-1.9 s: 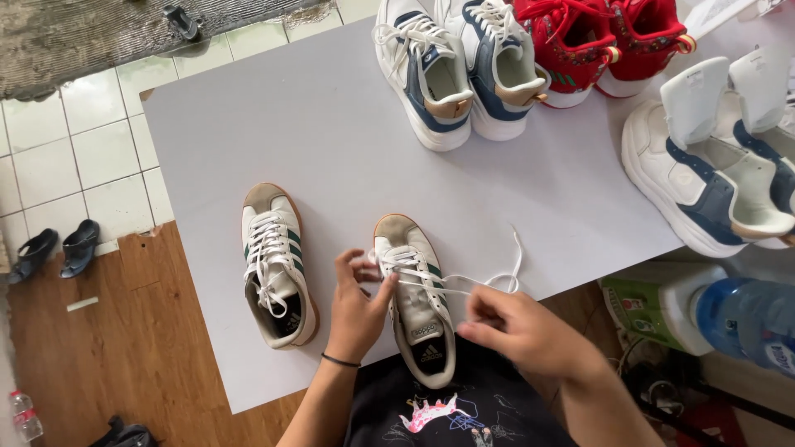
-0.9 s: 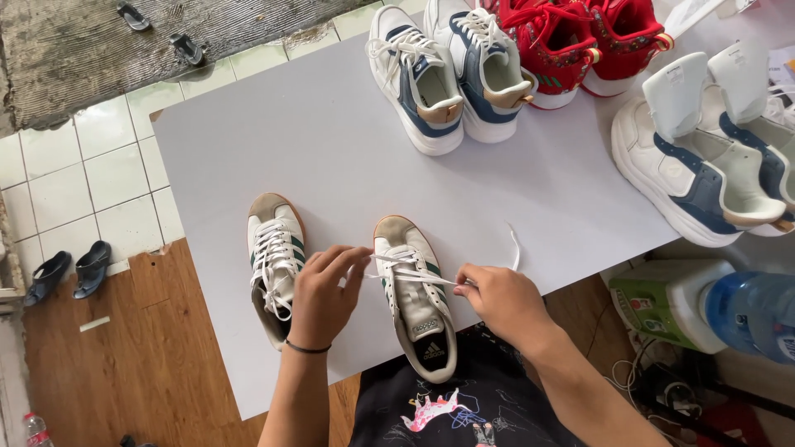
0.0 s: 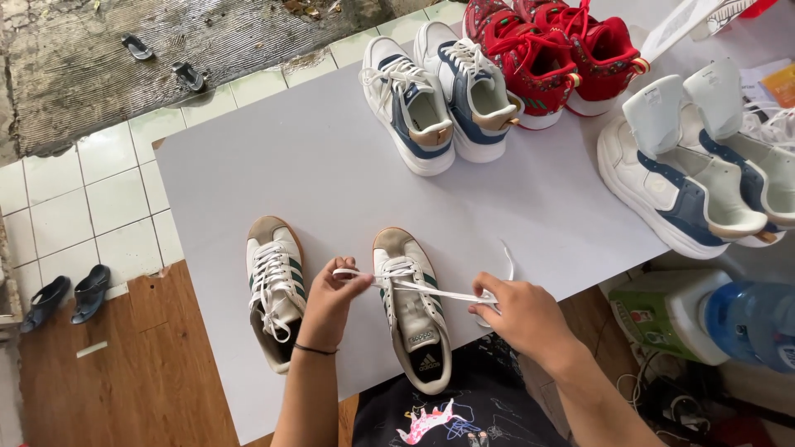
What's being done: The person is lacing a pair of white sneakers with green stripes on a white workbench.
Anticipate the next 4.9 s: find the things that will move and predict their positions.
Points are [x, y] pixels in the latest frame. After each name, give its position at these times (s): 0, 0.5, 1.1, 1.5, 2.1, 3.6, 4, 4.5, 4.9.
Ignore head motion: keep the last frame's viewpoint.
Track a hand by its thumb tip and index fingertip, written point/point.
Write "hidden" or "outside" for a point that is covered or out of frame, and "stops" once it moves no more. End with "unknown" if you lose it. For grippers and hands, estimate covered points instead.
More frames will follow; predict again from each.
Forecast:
white sneaker with green stripes: [412, 309] [413, 309] [415, 308] [414, 309] [433, 300] [407, 304] [406, 311] stops
white shoelace: [419, 287] [427, 281] [426, 286] [427, 285] [439, 281] [437, 315] [441, 315] [416, 294] [409, 288]
left hand: [370, 277]/[346, 281] [369, 272]/[345, 287] [378, 275]/[362, 269] [380, 271]/[365, 267] [428, 291]/[405, 277] [382, 299]/[381, 290] [384, 300]/[381, 296] [383, 306]/[386, 282] [383, 308]/[384, 288]
right hand: [477, 309]/[479, 300] [471, 298]/[472, 296] [478, 316]/[482, 327] [490, 293]/[486, 285] [483, 338]/[490, 350] [672, 388]/[647, 399] [658, 421]/[655, 419] [459, 323]/[462, 317] [437, 301]/[439, 305]

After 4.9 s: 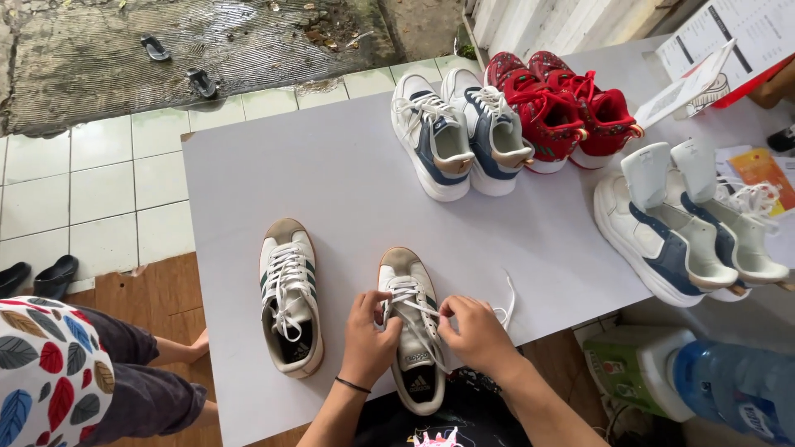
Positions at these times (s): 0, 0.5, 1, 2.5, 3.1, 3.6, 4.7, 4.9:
white shoelace: [417, 303] [425, 309] [427, 288] [405, 277] [397, 281] [394, 282] [373, 312] [381, 309]
left hand: [391, 320]/[393, 301] [427, 322]/[426, 290] [363, 259]/[364, 258] [404, 306]/[386, 285] [413, 308]/[412, 311] [414, 306]/[417, 303] [168, 353]/[176, 354] [287, 326]/[283, 332]
right hand: [444, 318]/[444, 322] [447, 317]/[458, 335] [540, 328]/[531, 347] [462, 291]/[458, 285] [426, 295]/[429, 295] [414, 298]/[423, 307] [419, 309]/[427, 299] [418, 310]/[443, 294]

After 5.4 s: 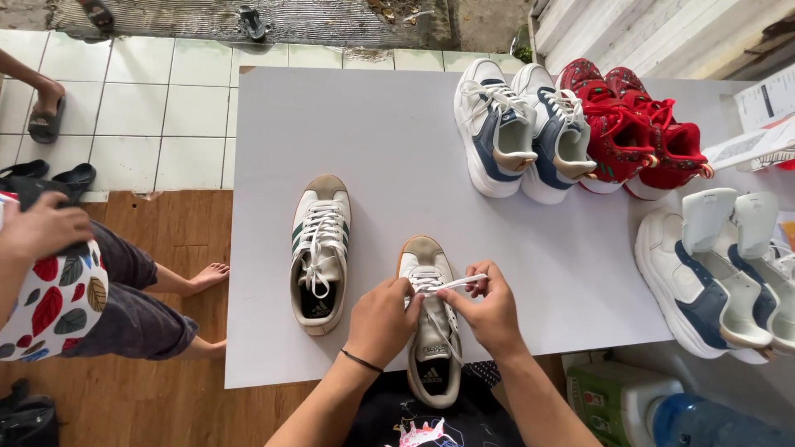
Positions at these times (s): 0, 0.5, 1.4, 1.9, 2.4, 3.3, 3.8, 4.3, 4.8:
white sneaker with green stripes: [430, 320] [431, 320] [431, 322] [431, 312] [423, 303] [426, 324] stops
white shoelace: [431, 286] [416, 292] [429, 287] [424, 291] [416, 286] [415, 290] [424, 298] [431, 295] [421, 293]
left hand: [420, 296]/[409, 298] [345, 281]/[354, 296] [406, 290]/[394, 302] [364, 274]/[378, 250] [400, 303]/[400, 303] [406, 303]/[405, 299] [416, 315]/[405, 303] [405, 294]/[387, 279] [389, 282]/[397, 301]
right hand: [438, 292]/[477, 290] [439, 303]/[454, 296] [447, 302]/[449, 291] [432, 316]/[440, 318] [419, 312]/[416, 298] [417, 310]/[414, 300] [469, 306]/[472, 308] [502, 303]/[509, 297] [435, 310]/[439, 309]

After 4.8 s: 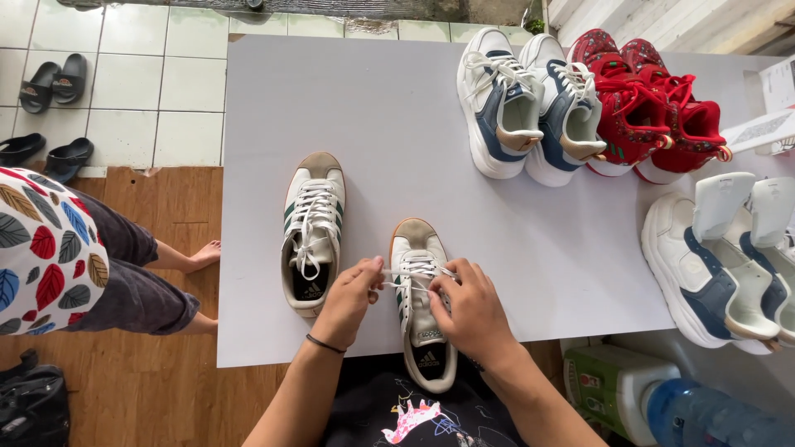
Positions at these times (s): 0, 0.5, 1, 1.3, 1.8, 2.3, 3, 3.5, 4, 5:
white sneaker with green stripes: [424, 305] [421, 305] [424, 305] [423, 307] [427, 301] [427, 292] [426, 288] [425, 289] [430, 285] [431, 284]
white shoelace: [417, 276] [423, 289] [427, 290] [427, 288] [426, 275] [424, 264] [420, 257] [428, 264] [436, 262] [437, 247]
left hand: [384, 264]/[392, 283] [407, 302]/[401, 293] [410, 300]/[407, 276] [410, 299]/[406, 290] [421, 314]/[409, 273] [416, 298]/[411, 261] [409, 297]/[408, 262] [418, 268]/[427, 251] [417, 274]/[427, 248] [405, 221]/[405, 207]
right hand: [431, 293]/[436, 292] [468, 335]/[469, 346] [479, 378]/[490, 390] [491, 306]/[492, 311] [474, 304]/[452, 283] [443, 291]/[451, 291] [441, 269]/[442, 264] [440, 279]/[442, 260] [471, 274]/[470, 265] [548, 299]/[541, 312]

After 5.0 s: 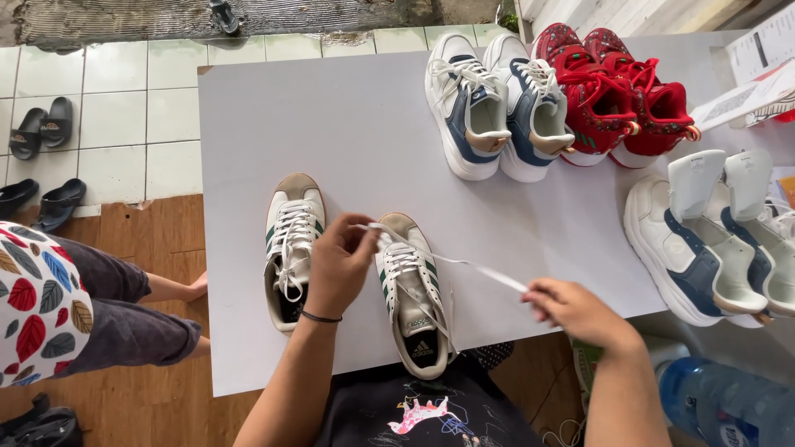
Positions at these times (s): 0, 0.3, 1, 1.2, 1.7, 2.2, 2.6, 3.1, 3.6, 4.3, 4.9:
white shoelace: [416, 257] [423, 259] [423, 257] [422, 256] [400, 263] [415, 263] [413, 266] [399, 269] [401, 265] [404, 265] [418, 281]
left hand: [380, 236]/[379, 222] [408, 269]/[406, 260] [422, 280]/[421, 274] [421, 279]/[420, 276] [199, 252]/[195, 257] [401, 275]/[390, 260] [390, 275]/[381, 288] [311, 266]/[305, 264] [384, 286]/[384, 287] [403, 292]/[399, 261] [390, 272]/[366, 292]
right hand: [533, 297]/[527, 310] [493, 250]/[492, 245] [427, 271]/[432, 270] [427, 277]/[432, 272] [427, 277]/[423, 272] [429, 277]/[457, 270] [424, 280]/[444, 270] [427, 277]/[430, 274] [404, 300]/[403, 293] [405, 286]/[406, 287] [541, 390]/[535, 407]

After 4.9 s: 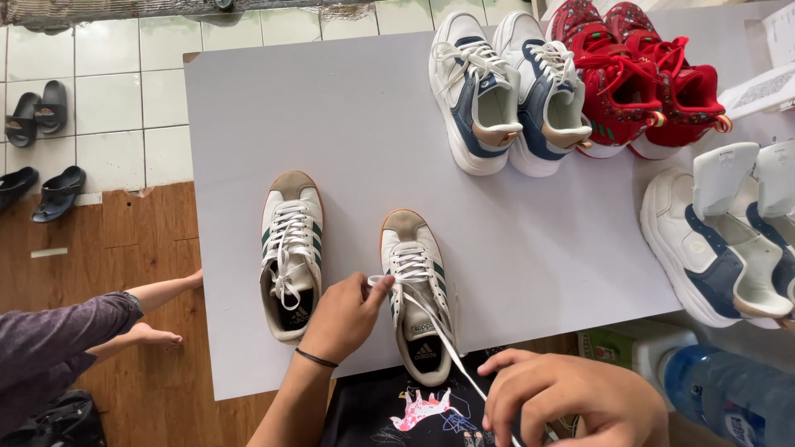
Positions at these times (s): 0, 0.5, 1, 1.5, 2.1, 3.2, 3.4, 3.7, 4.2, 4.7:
white shoelace: [420, 298] [425, 298] [421, 314] [421, 303] [410, 277] [436, 264] [435, 263] [446, 268] [429, 260] [427, 261]
left hand: [391, 280]/[366, 299] [387, 274]/[386, 273] [405, 316]/[397, 290] [402, 312]/[398, 291] [401, 311]/[398, 285] [396, 251]/[398, 252] [405, 252]/[403, 251] [424, 281]/[418, 269] [430, 292]/[427, 286] [432, 292]/[429, 284]

